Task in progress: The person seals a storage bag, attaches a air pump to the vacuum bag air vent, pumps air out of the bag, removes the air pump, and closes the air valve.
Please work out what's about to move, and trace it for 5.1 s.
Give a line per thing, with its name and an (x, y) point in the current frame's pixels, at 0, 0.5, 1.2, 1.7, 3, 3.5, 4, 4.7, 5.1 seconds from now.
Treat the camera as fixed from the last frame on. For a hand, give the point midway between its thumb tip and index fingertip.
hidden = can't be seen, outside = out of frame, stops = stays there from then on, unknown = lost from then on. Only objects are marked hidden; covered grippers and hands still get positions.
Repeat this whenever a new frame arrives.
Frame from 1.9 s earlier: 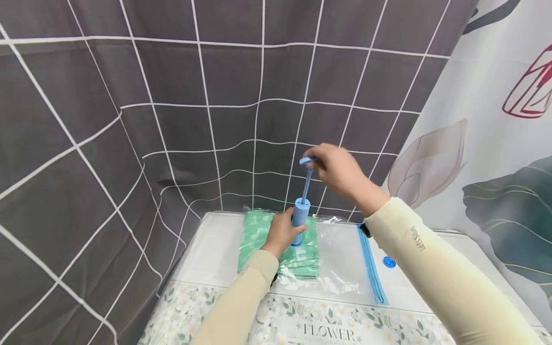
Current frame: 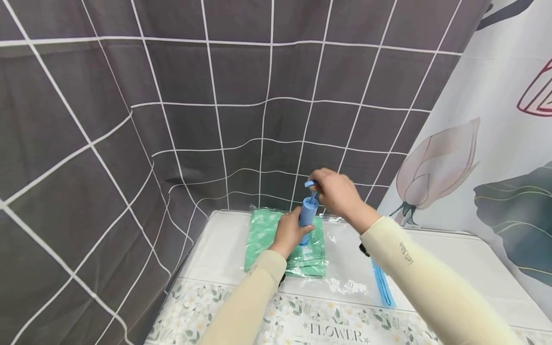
right hand: (314, 185) (324, 156) (316, 183) (322, 160) (318, 174) (313, 194) (325, 154) (311, 195) (315, 181)

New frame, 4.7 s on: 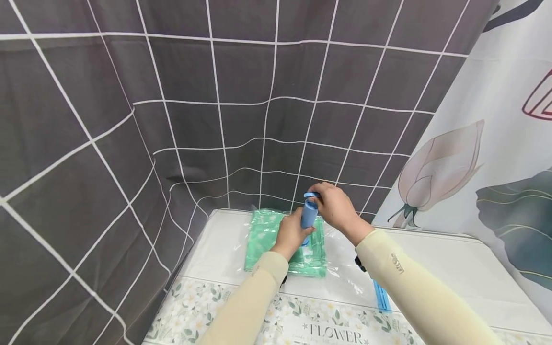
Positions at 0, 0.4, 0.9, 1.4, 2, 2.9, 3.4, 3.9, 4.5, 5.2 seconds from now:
left hand: (315, 221) (314, 222) (314, 222) (314, 221) (305, 222) (266, 241) stops
right hand: (313, 196) (317, 182) (322, 168) (313, 196) (314, 213) (310, 216) (309, 218) (311, 210) stops

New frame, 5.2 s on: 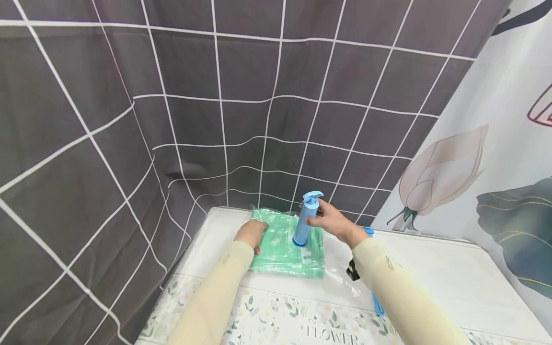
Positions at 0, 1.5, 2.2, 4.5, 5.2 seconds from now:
light blue hand air pump: (306, 219) (305, 219) (305, 221) hidden (432, 272)

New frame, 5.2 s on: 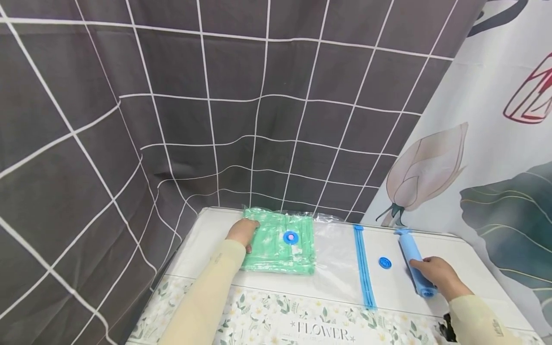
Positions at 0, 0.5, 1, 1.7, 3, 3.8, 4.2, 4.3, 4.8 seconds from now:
round blue valve cap: (385, 263) (385, 263) (384, 262) (375, 252) (286, 235) (286, 239) stops
right hand: (429, 268) (396, 258) (389, 264) (377, 254) (289, 239) (298, 243) (295, 240) (295, 239) (293, 243)

